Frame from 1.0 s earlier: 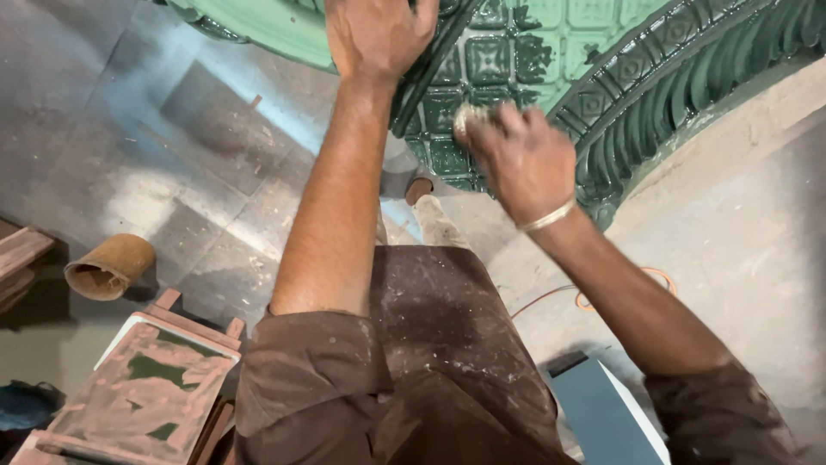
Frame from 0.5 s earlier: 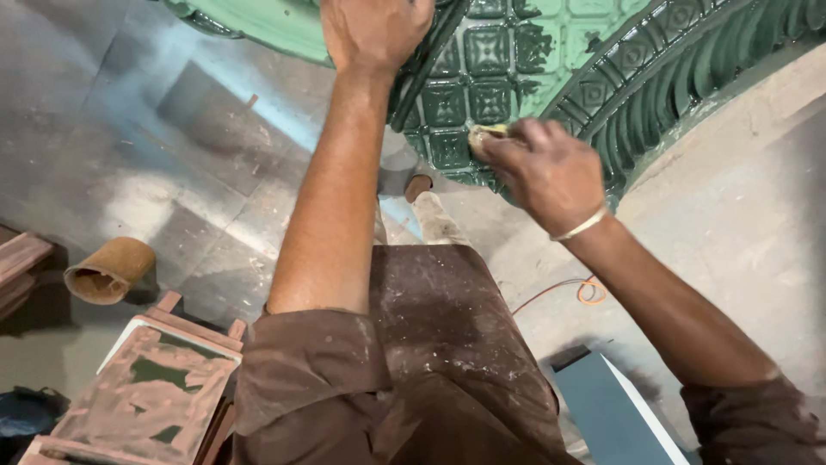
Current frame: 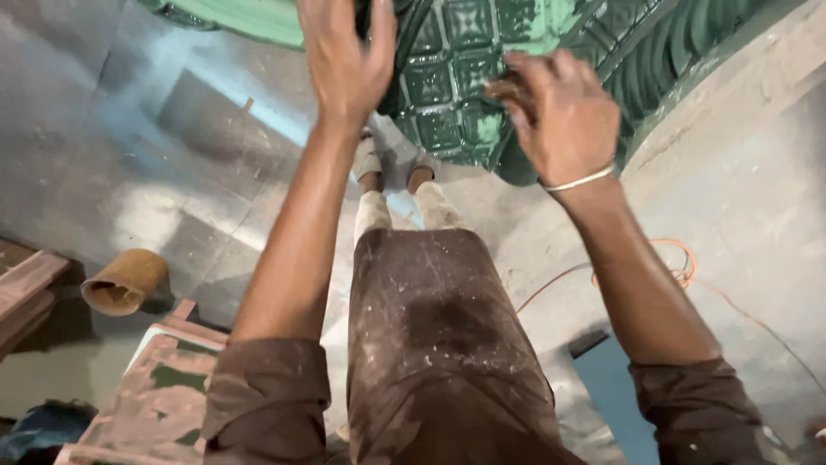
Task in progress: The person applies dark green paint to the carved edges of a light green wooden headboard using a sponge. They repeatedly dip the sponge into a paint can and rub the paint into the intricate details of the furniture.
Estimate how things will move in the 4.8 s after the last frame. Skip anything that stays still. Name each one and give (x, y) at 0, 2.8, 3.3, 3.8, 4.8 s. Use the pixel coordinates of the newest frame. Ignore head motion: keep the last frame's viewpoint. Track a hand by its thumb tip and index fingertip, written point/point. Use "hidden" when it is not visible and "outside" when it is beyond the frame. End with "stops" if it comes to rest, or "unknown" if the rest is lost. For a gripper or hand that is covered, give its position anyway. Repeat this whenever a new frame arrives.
cloth-wrapped painting sponge: (506, 93) hidden hidden (508, 78) (426, 106)
right hand: (500, 112)/(504, 78) (512, 116)/(523, 106) (500, 85)/(515, 78) (494, 76)/(513, 68) (430, 134)/(412, 94)

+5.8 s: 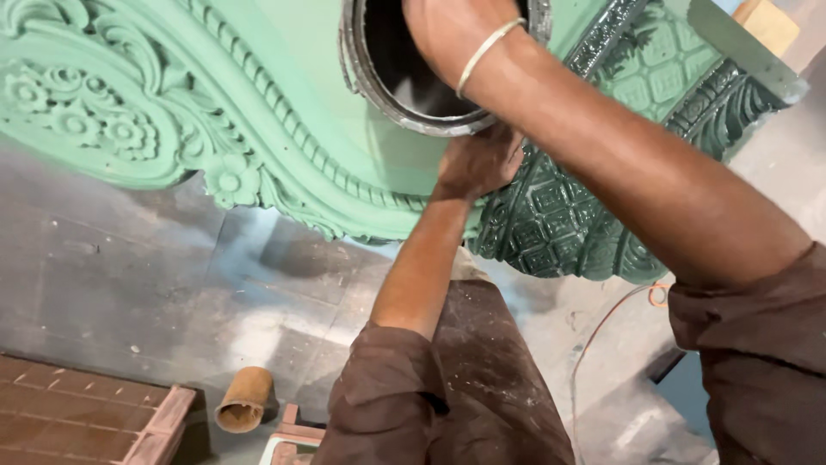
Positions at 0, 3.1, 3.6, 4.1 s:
cloth-wrapped painting sponge: hidden (594, 128) (611, 110) (618, 101)

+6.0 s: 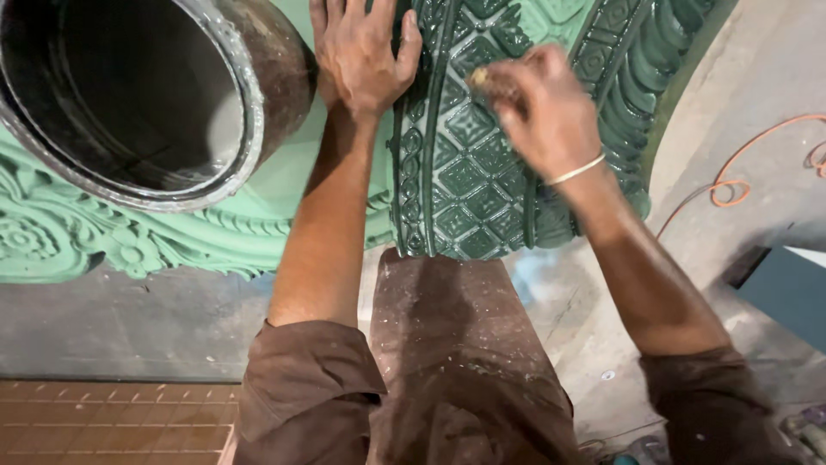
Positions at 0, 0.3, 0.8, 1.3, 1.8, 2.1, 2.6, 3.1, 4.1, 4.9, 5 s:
cloth-wrapped painting sponge: (494, 84) (470, 89) (502, 106) (514, 129) (516, 141) (532, 98) (529, 96) (543, 74) (522, 119) (537, 125) (577, 129)
right hand: (491, 117)/(488, 77) (450, 102)/(480, 75) (487, 118)/(516, 87) (514, 135)/(534, 121) (518, 140)/(531, 127) (534, 105)/(545, 94) (528, 95)/(540, 90) (518, 92)/(551, 61) (515, 149)/(535, 124) (525, 144)/(554, 109) (564, 147)/(586, 116)

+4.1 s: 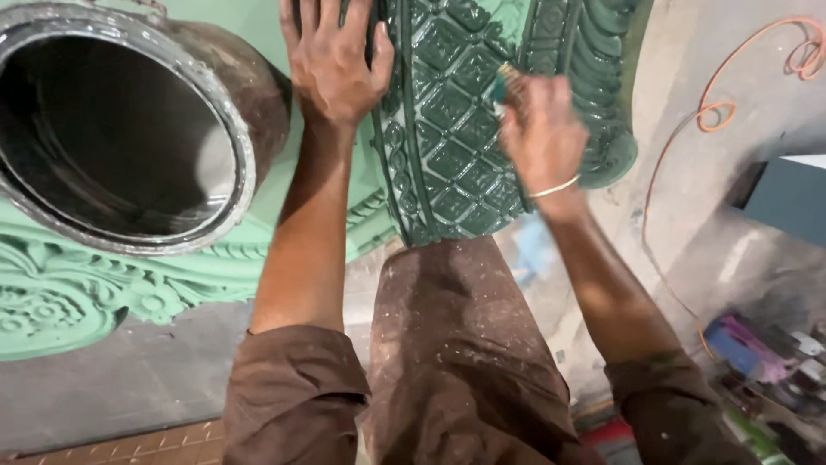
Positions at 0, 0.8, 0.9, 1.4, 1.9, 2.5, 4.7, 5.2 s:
cloth-wrapped painting sponge: (510, 90) (526, 93) (566, 88) (423, 63) (378, 39) (331, 14) outside outside
left hand: (385, 31)/outside (384, 28)/outside (382, 30)/outside (378, 155)/(361, 119) (361, 170)/(333, 130) (384, 164)/(373, 128) unknown
right hand: (509, 122)/(524, 93) (517, 115)/(539, 74) (557, 109)/(573, 74) (468, 71)/(404, 39) (245, 36)/(242, 22) outside outside outside

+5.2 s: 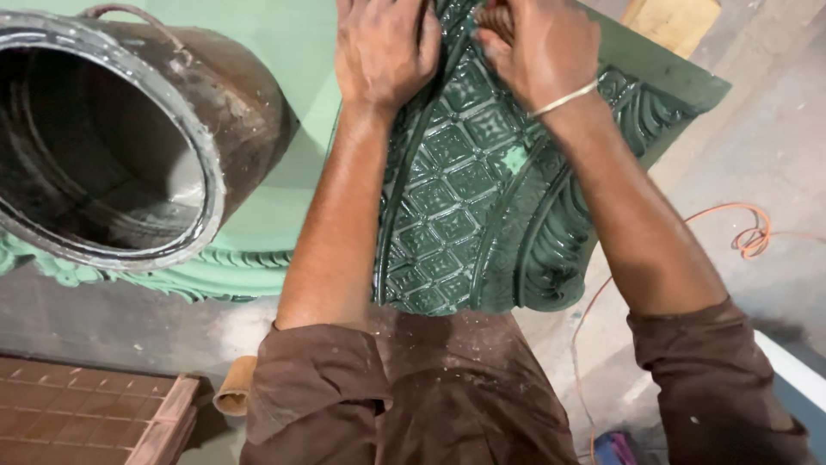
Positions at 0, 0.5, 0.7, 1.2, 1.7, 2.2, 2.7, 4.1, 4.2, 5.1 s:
cloth-wrapped painting sponge: (494, 21) (502, 34) (505, 39) (512, 51) (540, 110) (540, 82) (555, 132) (515, 152) (521, 144) (522, 145)
right hand: (502, 39)/(509, 11) (495, 37)/(511, 27) (500, 41)/(515, 14) (504, 104)/(500, 61) (524, 115)/(534, 84) (538, 90)/(565, 75) (540, 119)/(565, 114) (514, 151)/(526, 150) (522, 145)/(534, 145) (507, 152)/(514, 149)

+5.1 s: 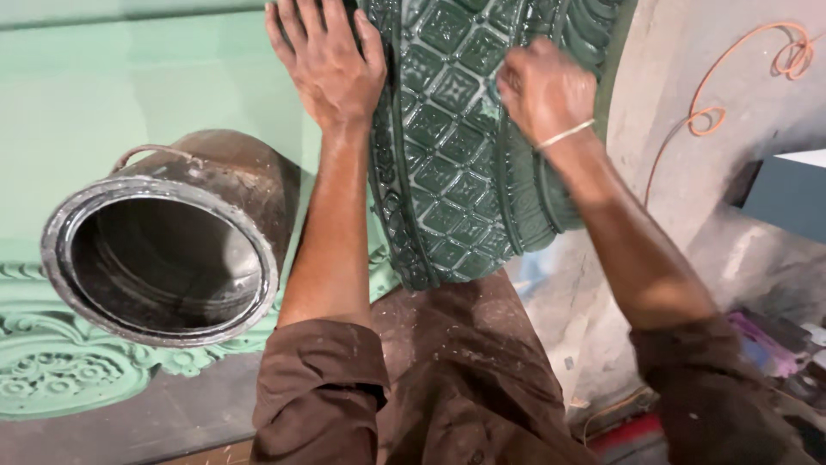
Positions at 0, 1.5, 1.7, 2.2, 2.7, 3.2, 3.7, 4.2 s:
cloth-wrapped painting sponge: (506, 80) (468, 102) (443, 98) (418, 109) (92, 259) outside (20, 247) (32, 206)
left hand: (357, 15)/outside (348, 13)/(331, 2) (346, 24)/(328, 5) (351, 263)/(330, 238) (195, 348)/(169, 326) outside outside outside
right hand: (496, 94)/(500, 87) (465, 125)/(479, 93) (444, 117)/(457, 79) (424, 120)/(424, 74) (123, 310)/(14, 205) outside (16, 260)/(15, 216) (25, 206)/(11, 186)

